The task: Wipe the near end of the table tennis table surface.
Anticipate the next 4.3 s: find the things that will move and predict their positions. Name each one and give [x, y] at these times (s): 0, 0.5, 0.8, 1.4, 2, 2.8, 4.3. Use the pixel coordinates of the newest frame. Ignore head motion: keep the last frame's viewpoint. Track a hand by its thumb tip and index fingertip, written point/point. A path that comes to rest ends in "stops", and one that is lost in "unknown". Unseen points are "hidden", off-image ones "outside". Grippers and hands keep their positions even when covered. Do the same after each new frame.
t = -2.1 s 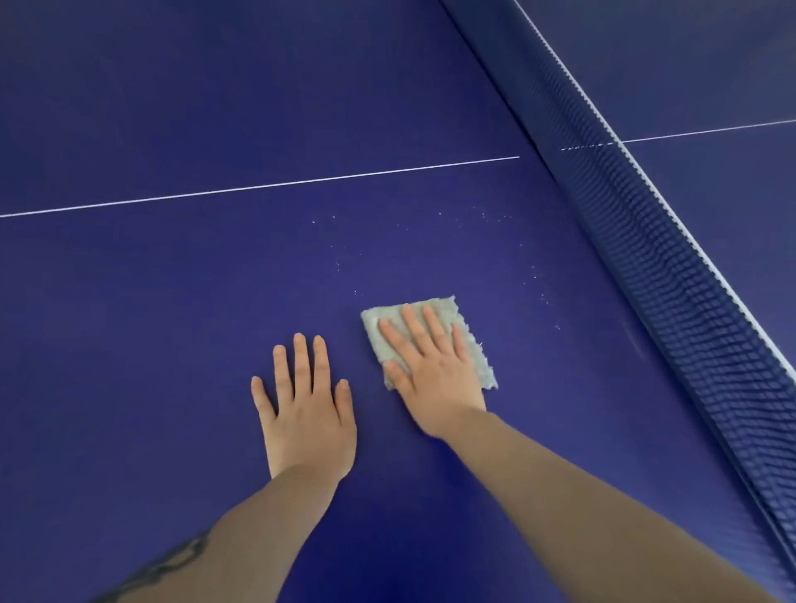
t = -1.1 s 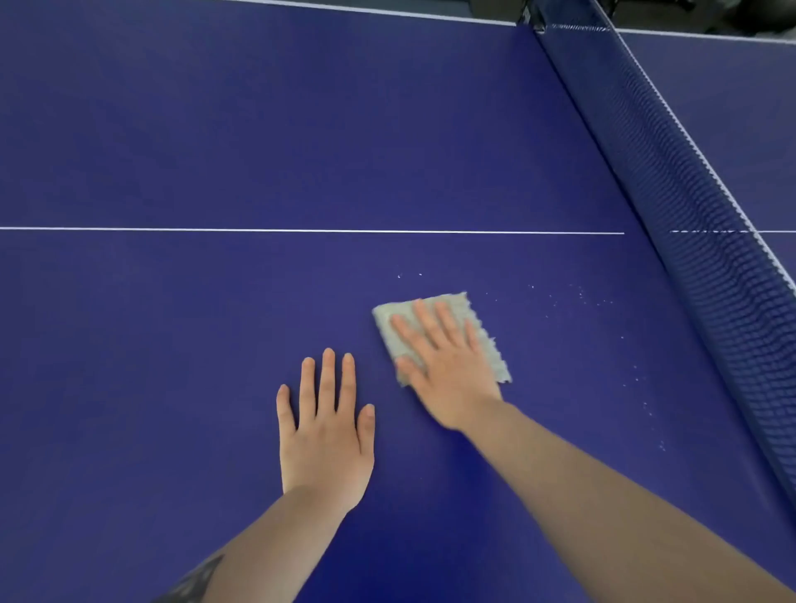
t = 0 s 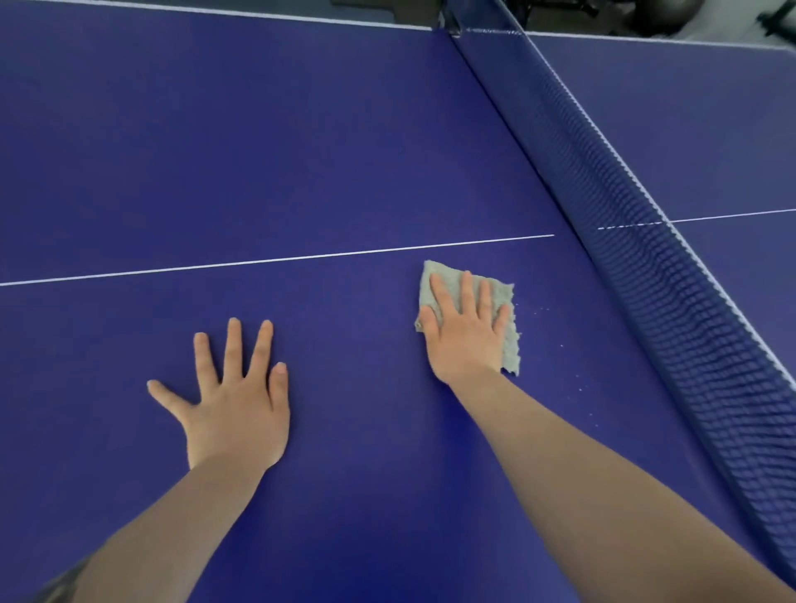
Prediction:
grey cleaning cloth: [468, 316] [513, 363] [572, 445] [600, 453] [501, 317] [593, 319] outside
left hand: [273, 366]/[259, 319] [393, 403]/[377, 355] [409, 429]/[389, 376] [471, 417]/[456, 364] [428, 307]/[409, 267] [511, 361]/[495, 313] outside
right hand: [430, 308]/[440, 274] [472, 346]/[483, 311] [538, 459]/[524, 398] [558, 443]/[551, 393] [466, 319]/[461, 281] [551, 302]/[576, 276] outside

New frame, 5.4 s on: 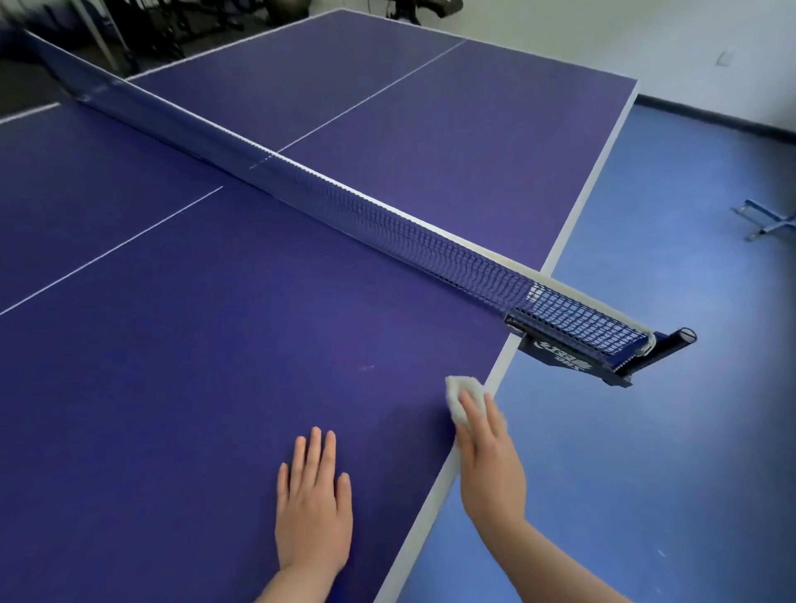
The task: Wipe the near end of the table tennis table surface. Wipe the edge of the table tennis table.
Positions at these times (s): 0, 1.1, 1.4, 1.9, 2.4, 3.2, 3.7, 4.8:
grey cleaning cloth: [470, 405] [478, 343] [515, 436] [555, 550] outside hidden hidden hidden
left hand: [339, 477]/[326, 442] [387, 399]/[376, 371] [439, 462]/[428, 428] outside unknown
right hand: [464, 425]/[455, 389] [450, 339]/[456, 314] [521, 431]/[517, 399] [568, 574]/[547, 526] outside unknown

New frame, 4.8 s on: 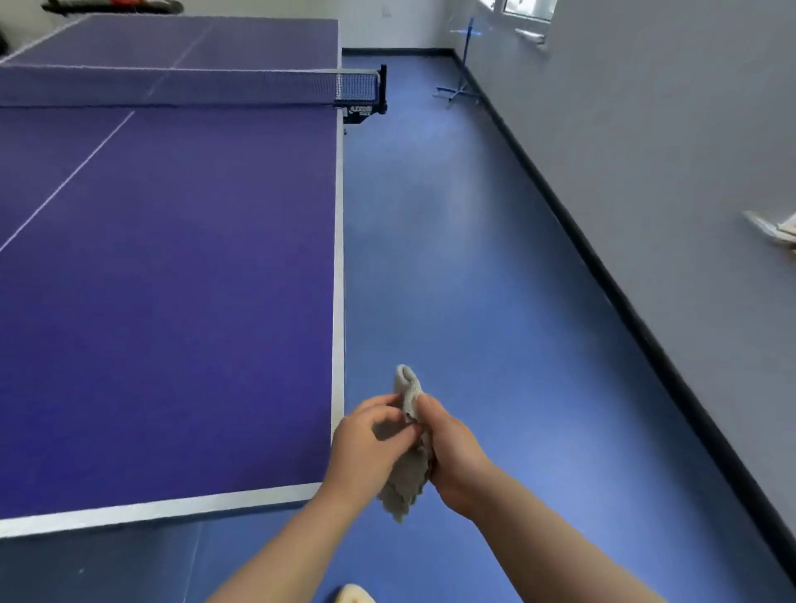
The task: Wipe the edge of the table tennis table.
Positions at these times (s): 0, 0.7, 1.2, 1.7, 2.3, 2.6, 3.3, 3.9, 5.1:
grey cleaning cloth: [408, 448] [417, 498] [421, 447] [462, 429] [446, 430] [495, 471] [480, 467] [475, 464] [324, 447]
left hand: [418, 423]/[422, 424] [410, 445]/[402, 453] [434, 381]/[430, 390] [471, 412]/[471, 411] [475, 410]/[485, 402] [434, 411]/[443, 379] [471, 443]/[474, 448] [473, 437]/[463, 375] [246, 433]/[252, 406]
right hand: [418, 396]/[389, 403] [479, 433]/[488, 445] [480, 391]/[492, 416] [532, 368]/[532, 391] [496, 427]/[498, 430] [498, 416]/[502, 424] [538, 436]/[530, 439] [493, 450]/[498, 453] [295, 458]/[324, 431]

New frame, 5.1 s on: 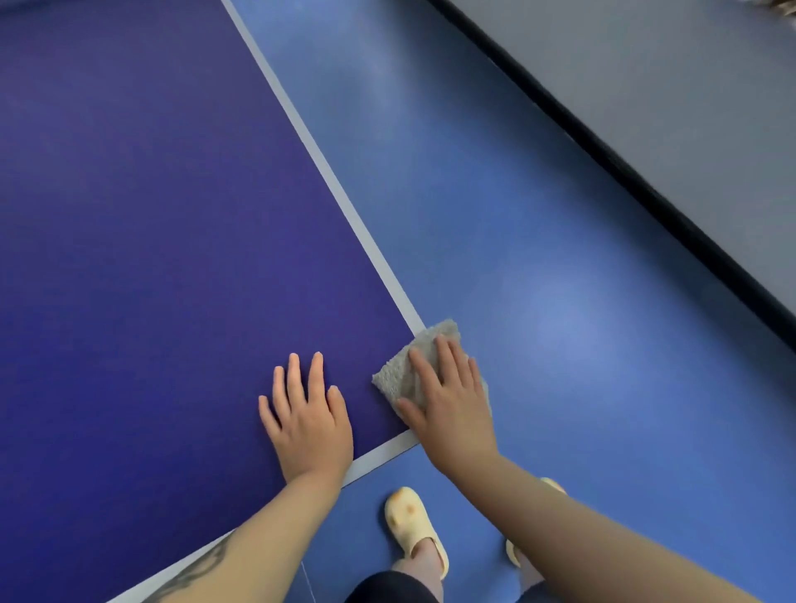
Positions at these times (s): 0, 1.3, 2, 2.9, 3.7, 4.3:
grey cleaning cloth: [425, 372] [428, 368] [425, 349] [396, 295] [386, 284] [354, 232]
left hand: [331, 393]/[316, 365] [379, 312]/[366, 280] [384, 310]/[367, 283] [331, 227]/[308, 204] stops
right hand: [401, 395]/[415, 356] [428, 351]/[428, 327] [420, 333]/[414, 311] [390, 273]/[384, 269] [377, 265]/[379, 258] [350, 215]/[354, 210]

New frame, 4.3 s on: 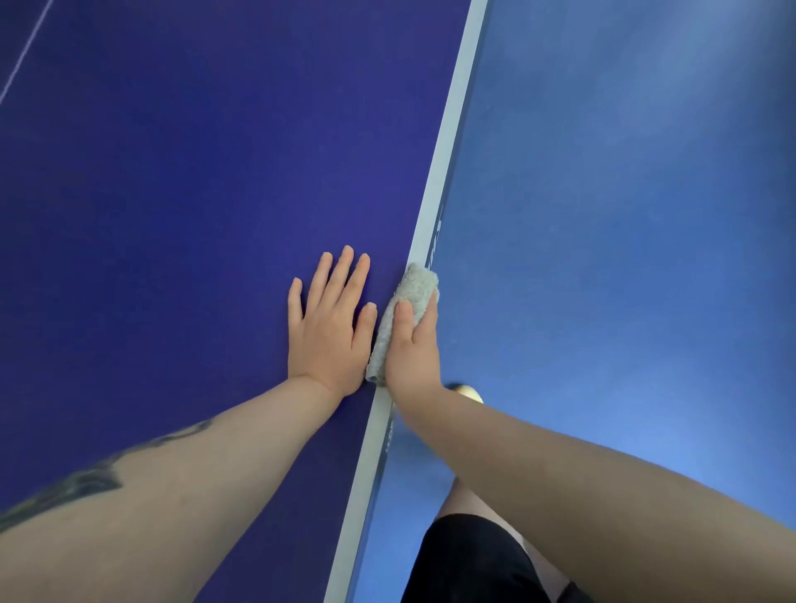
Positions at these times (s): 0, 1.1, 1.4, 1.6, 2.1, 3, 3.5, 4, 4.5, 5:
grey cleaning cloth: [402, 320] [407, 292] [425, 218] [405, 293] [422, 228] [437, 160] [445, 145] [449, 126] [464, 66] [470, 39]
left hand: [365, 301]/[360, 257] [394, 196]/[400, 159] [395, 197]/[399, 161] [398, 194]/[400, 157] [422, 85]/[421, 47] [423, 82]/[418, 52] [423, 84]/[419, 53] [426, 72]/[420, 44] [434, 18]/outside [433, 21]/outside
right hand: [408, 301]/[432, 282] [416, 266]/[444, 250] [433, 193]/[458, 187] [413, 268]/[439, 253] [429, 198]/[452, 190] [443, 135]/[461, 129] [446, 125]/[467, 108] [454, 101]/[468, 95] [469, 38]/[486, 42] [476, 7]/[493, 17]

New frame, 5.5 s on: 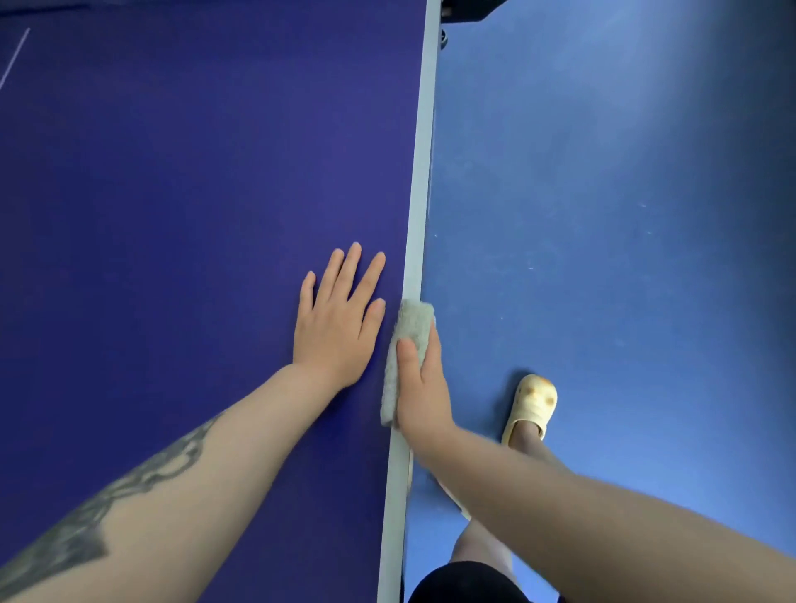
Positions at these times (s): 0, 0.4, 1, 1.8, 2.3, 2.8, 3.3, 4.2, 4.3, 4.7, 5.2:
grey cleaning cloth: [405, 357] [408, 342] [413, 274] [409, 271] [415, 220] [418, 188] [421, 150] [422, 107] [423, 97] [425, 82] [428, 64]
left hand: [374, 298]/[372, 253] [383, 276]/[379, 234] [387, 216]/[384, 174] [385, 200]/[376, 168] [384, 202]/[374, 169] [383, 203]/[375, 172] [385, 189]/[369, 159] [384, 95]/[381, 72] [384, 98]/[381, 75] [402, 31]/[403, 10] [403, 31]/[404, 8]
right hand: [405, 336]/[423, 308] [409, 320]/[429, 297] [414, 256]/[434, 242] [410, 244]/[426, 231] [416, 196]/[430, 191] [420, 160]/[434, 164] [421, 120]/[435, 128] [423, 85]/[443, 79] [426, 77]/[444, 71] [424, 60]/[446, 54] [424, 42]/[445, 35]

